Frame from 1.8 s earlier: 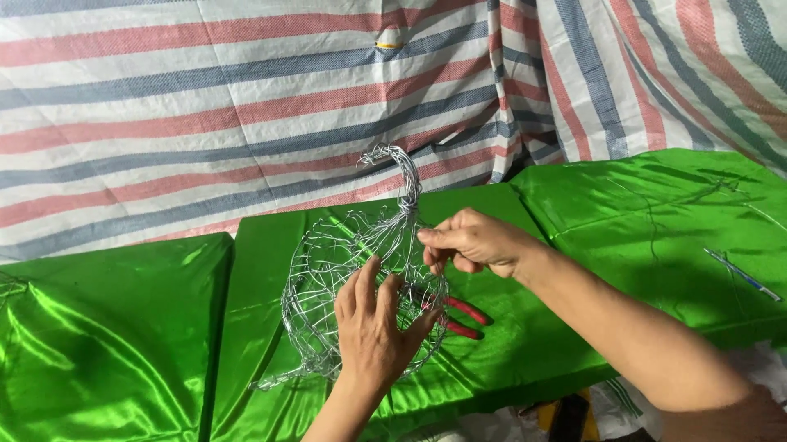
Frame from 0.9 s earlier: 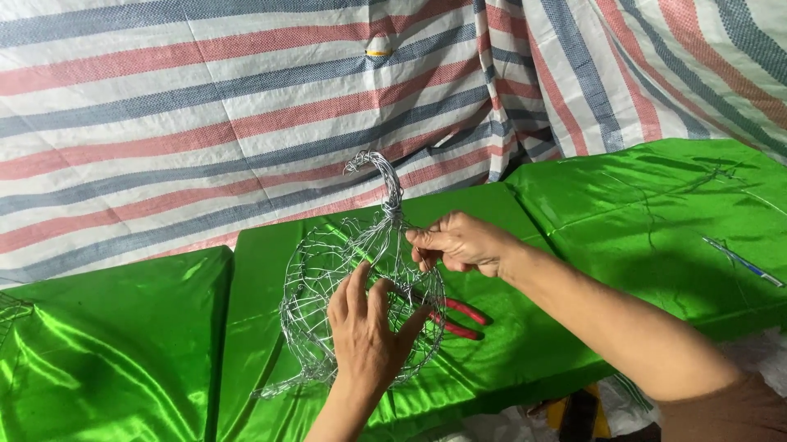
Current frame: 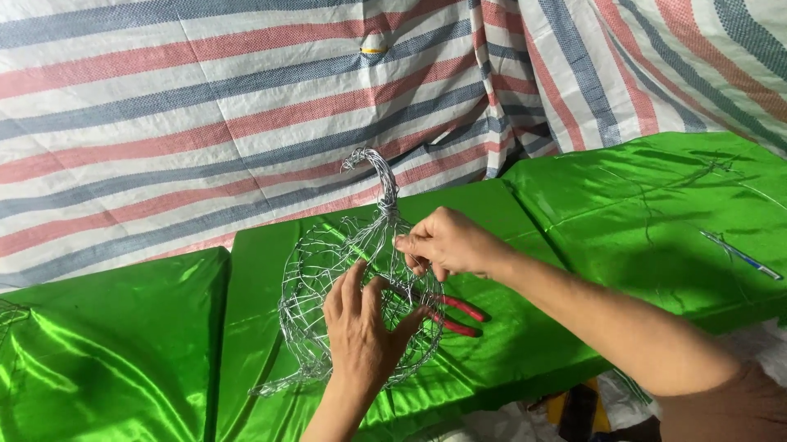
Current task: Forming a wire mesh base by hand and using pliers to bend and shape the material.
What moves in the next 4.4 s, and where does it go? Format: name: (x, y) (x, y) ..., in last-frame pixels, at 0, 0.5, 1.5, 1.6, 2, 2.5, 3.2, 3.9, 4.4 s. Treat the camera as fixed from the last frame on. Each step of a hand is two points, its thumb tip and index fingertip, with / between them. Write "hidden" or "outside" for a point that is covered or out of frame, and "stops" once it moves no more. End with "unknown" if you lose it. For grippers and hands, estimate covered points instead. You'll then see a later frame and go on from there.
left hand: (428, 310)/(385, 283) (418, 297)/(381, 287) (420, 288)/(390, 283) (428, 291)/(389, 284) (424, 292)/(387, 285) (396, 279)/(385, 283) (397, 284)/(388, 283) (417, 296)/(384, 296) (404, 312)/(371, 310)
right hand: (396, 247)/(412, 270) (404, 271)/(405, 265) (408, 265)/(408, 260) (409, 267)/(404, 254) (418, 273)/(405, 251) (411, 286)/(410, 280) (417, 262)/(412, 251) (414, 235)/(414, 230) (407, 262)/(402, 251)

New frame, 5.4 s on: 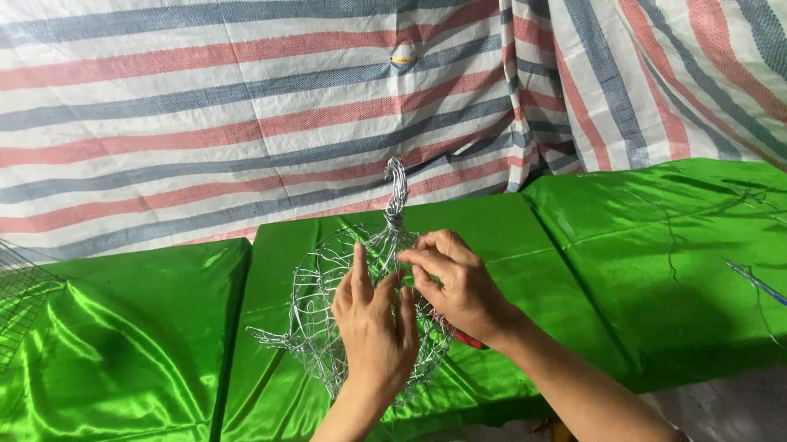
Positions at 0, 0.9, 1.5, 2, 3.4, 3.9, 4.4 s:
left hand: (406, 291)/(400, 272) (415, 315)/(419, 308) (428, 319)/(418, 332) (419, 317)/(420, 327) (405, 321)/(406, 305) (410, 319)/(379, 284) (424, 328)/(386, 291)
right hand: (418, 268)/(401, 255) (417, 275)/(404, 240) (418, 304)/(430, 275) (420, 302)/(442, 291) (409, 283)/(405, 283) (402, 282)/(402, 262) (424, 287)/(421, 260)

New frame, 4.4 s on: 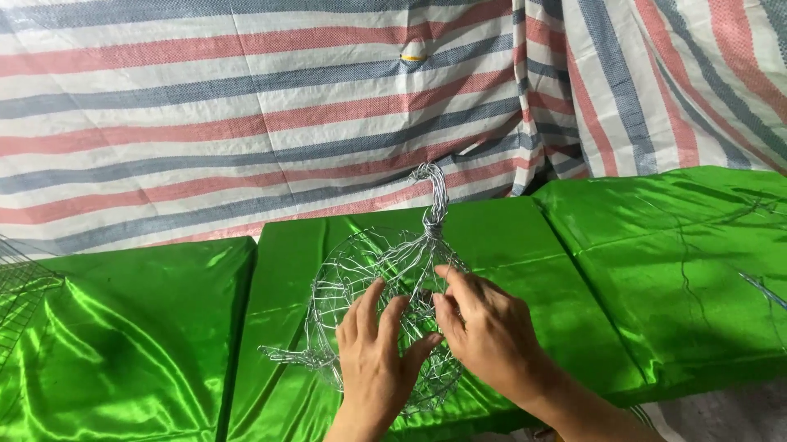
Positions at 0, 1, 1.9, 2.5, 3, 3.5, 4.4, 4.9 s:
left hand: (442, 335)/(404, 298) (456, 350)/(404, 302) (455, 348)/(398, 302) (450, 345)/(398, 297) (449, 350)/(399, 297) (451, 353)/(401, 303) (438, 327)/(396, 291) (422, 321)/(396, 294)
right hand: (445, 294)/(443, 267) (460, 307)/(471, 310) (459, 310)/(471, 314) (448, 305)/(475, 327) (444, 312)/(460, 332) (440, 319)/(453, 336) (438, 313)/(445, 312) (429, 315)/(443, 278)

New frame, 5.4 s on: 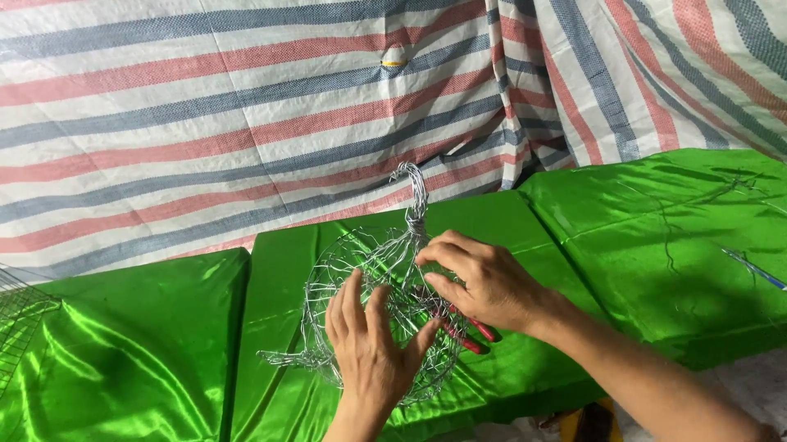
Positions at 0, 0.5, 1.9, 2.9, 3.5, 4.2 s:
left hand: (438, 319)/(383, 287) (438, 311)/(412, 288) (419, 313)/(417, 338) (424, 315)/(416, 345) (420, 316)/(405, 292) (425, 313)/(405, 324)
right hand: (432, 276)/(421, 264) (430, 276)/(425, 268) (424, 280)/(415, 259) (428, 278)/(426, 279) (430, 315)/(441, 317) (430, 312)/(444, 326)

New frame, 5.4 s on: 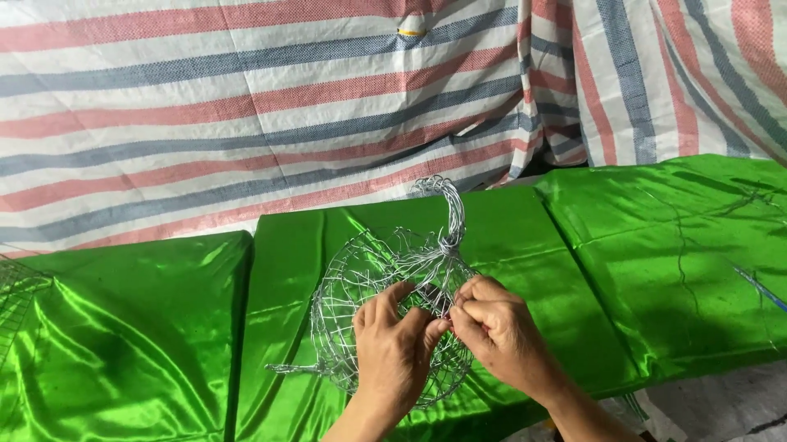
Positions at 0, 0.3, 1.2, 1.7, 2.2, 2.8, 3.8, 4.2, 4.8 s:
short piece of silver wire: hidden hidden hidden hidden hidden hidden (477, 307) (482, 284) (467, 245)
left hand: (452, 322)/(427, 333) (451, 320)/(423, 329) (424, 313)/(410, 318) (437, 327)/(418, 315) (436, 332)/(417, 321) (438, 334)/(420, 327) (452, 346)/(419, 314) (411, 291)/(386, 252) (396, 285)/(377, 258)
right hand: (451, 315)/(474, 339) (447, 306)/(455, 329) (450, 344)/(457, 344) (426, 319)/(437, 315) (434, 310)/(426, 308) (456, 308)/(468, 320) (443, 324)/(451, 308) (451, 301)/(449, 283) (449, 278)/(444, 253)

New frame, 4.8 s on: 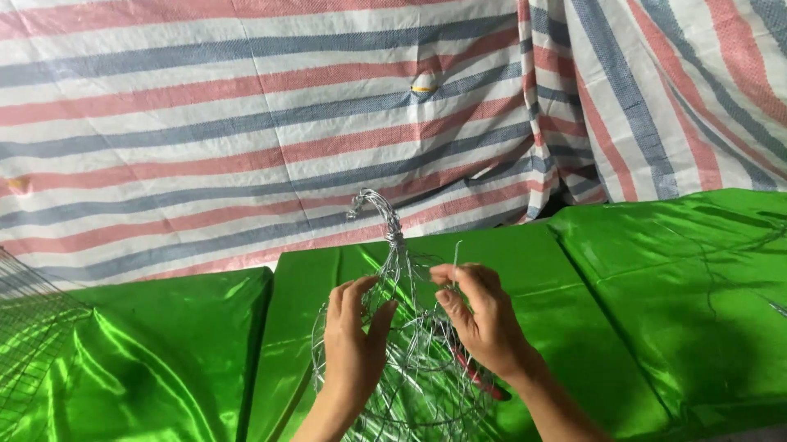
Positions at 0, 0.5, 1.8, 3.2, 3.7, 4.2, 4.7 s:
left hand: (392, 303)/(374, 276) (399, 304)/(387, 281) (338, 335)/(312, 294) (410, 321)/(382, 279) stops
right hand: (439, 295)/(435, 272) (448, 296)/(443, 255) (465, 286)/(449, 254) (459, 326)/(442, 286) (439, 317)/(430, 286) (450, 322)/(439, 289) (435, 311)/(428, 280)

